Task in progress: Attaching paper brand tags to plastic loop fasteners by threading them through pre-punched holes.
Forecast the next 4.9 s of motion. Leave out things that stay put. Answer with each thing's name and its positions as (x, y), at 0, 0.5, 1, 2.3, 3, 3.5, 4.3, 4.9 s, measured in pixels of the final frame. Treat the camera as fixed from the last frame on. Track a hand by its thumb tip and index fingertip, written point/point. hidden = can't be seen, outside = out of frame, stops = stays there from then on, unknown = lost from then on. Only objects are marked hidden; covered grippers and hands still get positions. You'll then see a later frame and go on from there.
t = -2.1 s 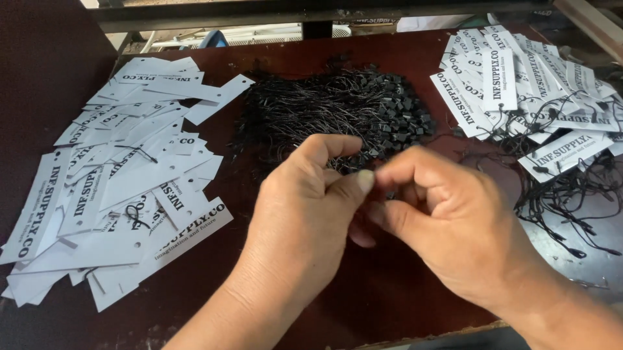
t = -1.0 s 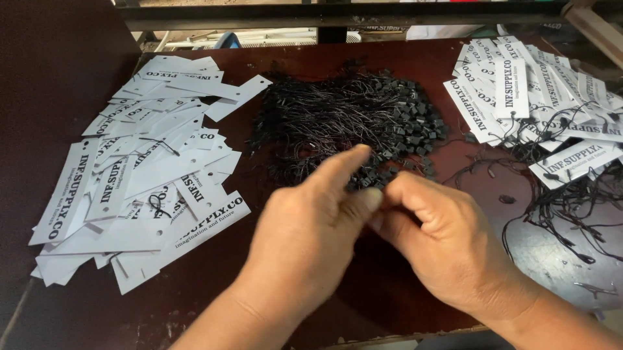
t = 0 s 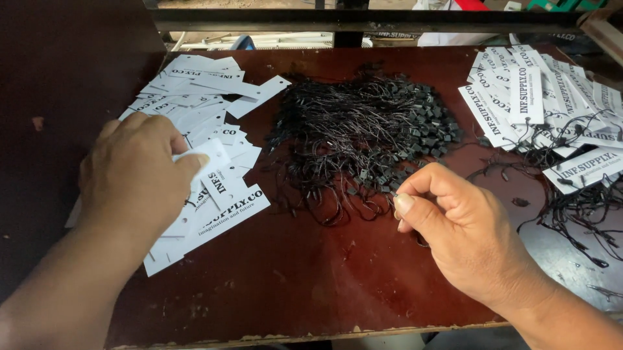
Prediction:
white paper brand tag: (204, 157) (210, 167) hidden (391, 241) (391, 246) (404, 249) (423, 256) (417, 269)
black string loop fastener: (416, 234) (415, 235) (413, 233) (401, 193) hidden hidden hidden (385, 199)
left hand: (198, 156)/(176, 158) (217, 170)/(194, 157) (205, 139)/(203, 146) (388, 208)/(400, 194) (397, 206)/(408, 210) (396, 195)/(408, 204) (387, 200)/(387, 210) (366, 186)/(370, 207)
right hand: (404, 202)/(404, 217) (403, 202)/(403, 217) (403, 203)/(403, 218) (413, 193)/(411, 208) (416, 193)/(412, 207) (413, 193)/(411, 208) (400, 197)/(394, 211) (394, 215)/(386, 191)

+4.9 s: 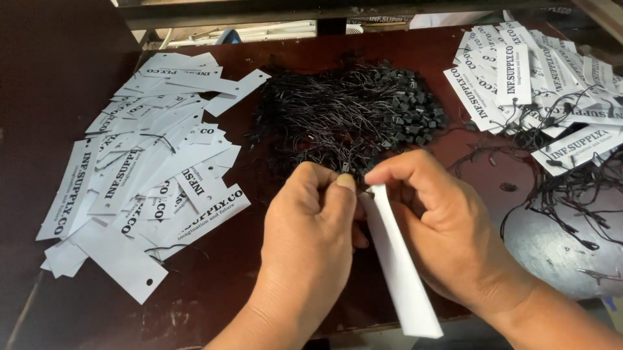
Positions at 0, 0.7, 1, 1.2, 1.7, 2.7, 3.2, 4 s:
white paper brand tag: (401, 262) (468, 69) (555, 44) (586, 45) outside (606, 71) stops
blank-faced white paper tag: (119, 260) (119, 260) (119, 260) (119, 260) (119, 260) (130, 257) (138, 263) (144, 231)
black string loop fastener: (366, 192) (399, 192) (439, 176) (449, 171) (567, 120) hidden hidden hidden
left hand: (346, 180)/(350, 202) (313, 174)/(323, 193) (360, 198)/(353, 216) (375, 215)/(365, 231) (383, 226)/(367, 241) (147, 240)/(133, 220) (132, 256)/(130, 230) (307, 204)/(279, 189)
right hand: (377, 208)/(367, 184) (449, 153)/(438, 142) (538, 102)/(539, 108) (560, 105)/(562, 113) (602, 93)/(610, 80) (445, 156)/(434, 145) (407, 180)/(401, 180) (430, 177)/(406, 173)

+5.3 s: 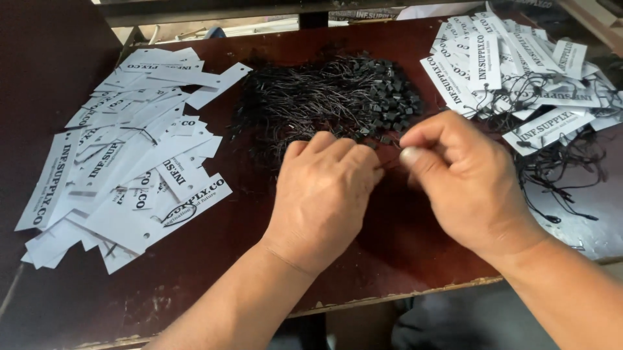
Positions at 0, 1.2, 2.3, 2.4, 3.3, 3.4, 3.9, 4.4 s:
black string loop fastener: (389, 163) (388, 167) (380, 158) (377, 162) (388, 173) (385, 180) (394, 205) (393, 207)
left hand: (376, 163)/(361, 178) (368, 154)/(360, 168) (345, 153)/(354, 147) (346, 156)/(357, 145) (380, 170)/(379, 137) (362, 160)/(357, 130) (154, 171)/(127, 156) (178, 151)/(166, 135)
right hand: (409, 153)/(408, 147) (394, 163)/(393, 159) (410, 151)/(410, 169) (407, 155)/(408, 173) (385, 181)/(397, 189) (384, 175)/(393, 179) (395, 171)/(390, 176) (395, 171)/(391, 180)

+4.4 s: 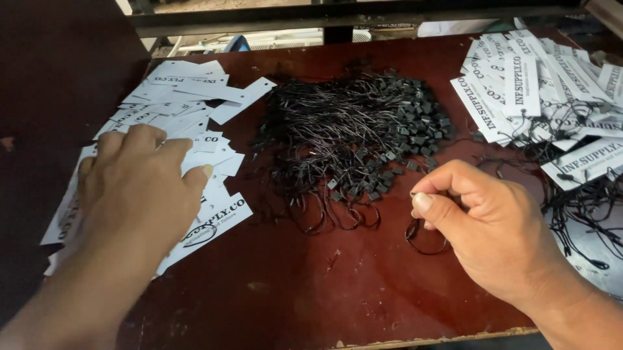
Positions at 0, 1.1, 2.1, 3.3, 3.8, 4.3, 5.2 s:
white paper brand tag: hidden (343, 218) (376, 249) (380, 275) (519, 88) (601, 92) (575, 87)
black string loop fastener: (419, 238) (377, 179) (387, 189) hidden (423, 191) (471, 203) hidden
left hand: (200, 169)/(189, 151) (331, 201)/(340, 178) (367, 232)/(388, 190) (370, 186)/(361, 208) (362, 201)/(363, 222) (395, 238)/(380, 248) (400, 239)/(384, 248)
right hand: (422, 200)/(418, 209) (383, 184)/(378, 191) (399, 192)/(395, 201) (381, 219)/(370, 177) (497, 142)/(478, 145) (581, 135)/(577, 143) (486, 152)/(477, 139)

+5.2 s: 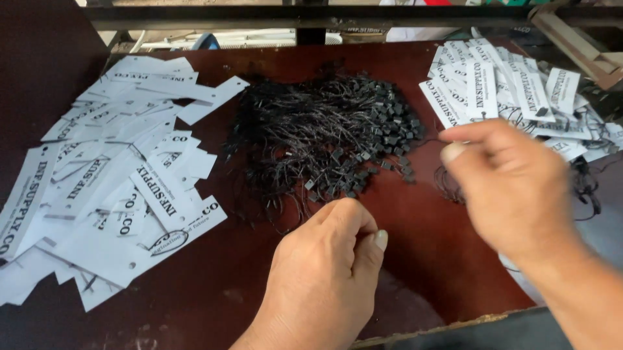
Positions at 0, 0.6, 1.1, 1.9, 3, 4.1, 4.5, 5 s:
black string loop fastener: hidden hidden (359, 192) (390, 164) (382, 168) (357, 200) stops
left hand: (377, 237)/(362, 247) (374, 234)/(362, 246) (343, 180)/(335, 195) (375, 175)/(371, 180) (373, 167)/(371, 154) (166, 160)/(141, 143) (114, 178)/(103, 176) (208, 204)/(185, 180)
right hand: (454, 151)/(446, 138) (385, 196)/(365, 172) (370, 189)/(370, 187) (400, 168)/(404, 161) (393, 183)/(376, 135) (366, 204)/(365, 213) stops

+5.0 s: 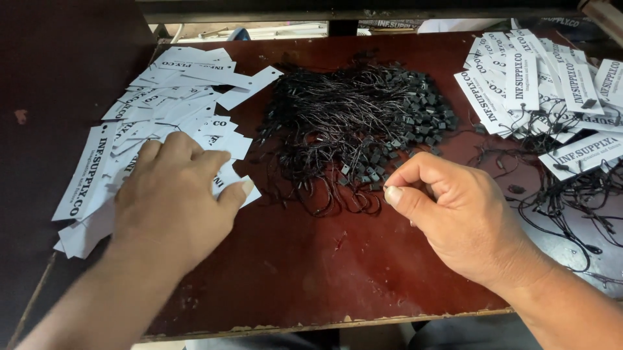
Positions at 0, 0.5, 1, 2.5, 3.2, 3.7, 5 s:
white paper brand tag: (207, 171) (207, 171) (231, 143) (390, 214) (390, 214) (386, 221) (417, 251)
black string loop fastener: (386, 189) (387, 189) (388, 189) (401, 173) (405, 171) (402, 174) hidden
left hand: (245, 185)/(223, 162) (139, 183)/(217, 143) (229, 136)/(221, 139) (381, 221)/(401, 173) (387, 206)/(410, 174) (385, 209)/(407, 176) (401, 186)/(407, 189)
right hand: (395, 193)/(395, 203) (394, 192)/(396, 204) (395, 191)/(396, 203) (407, 179)/(405, 188) (411, 176)/(411, 186) (411, 179)/(410, 189) (409, 187)/(403, 187)

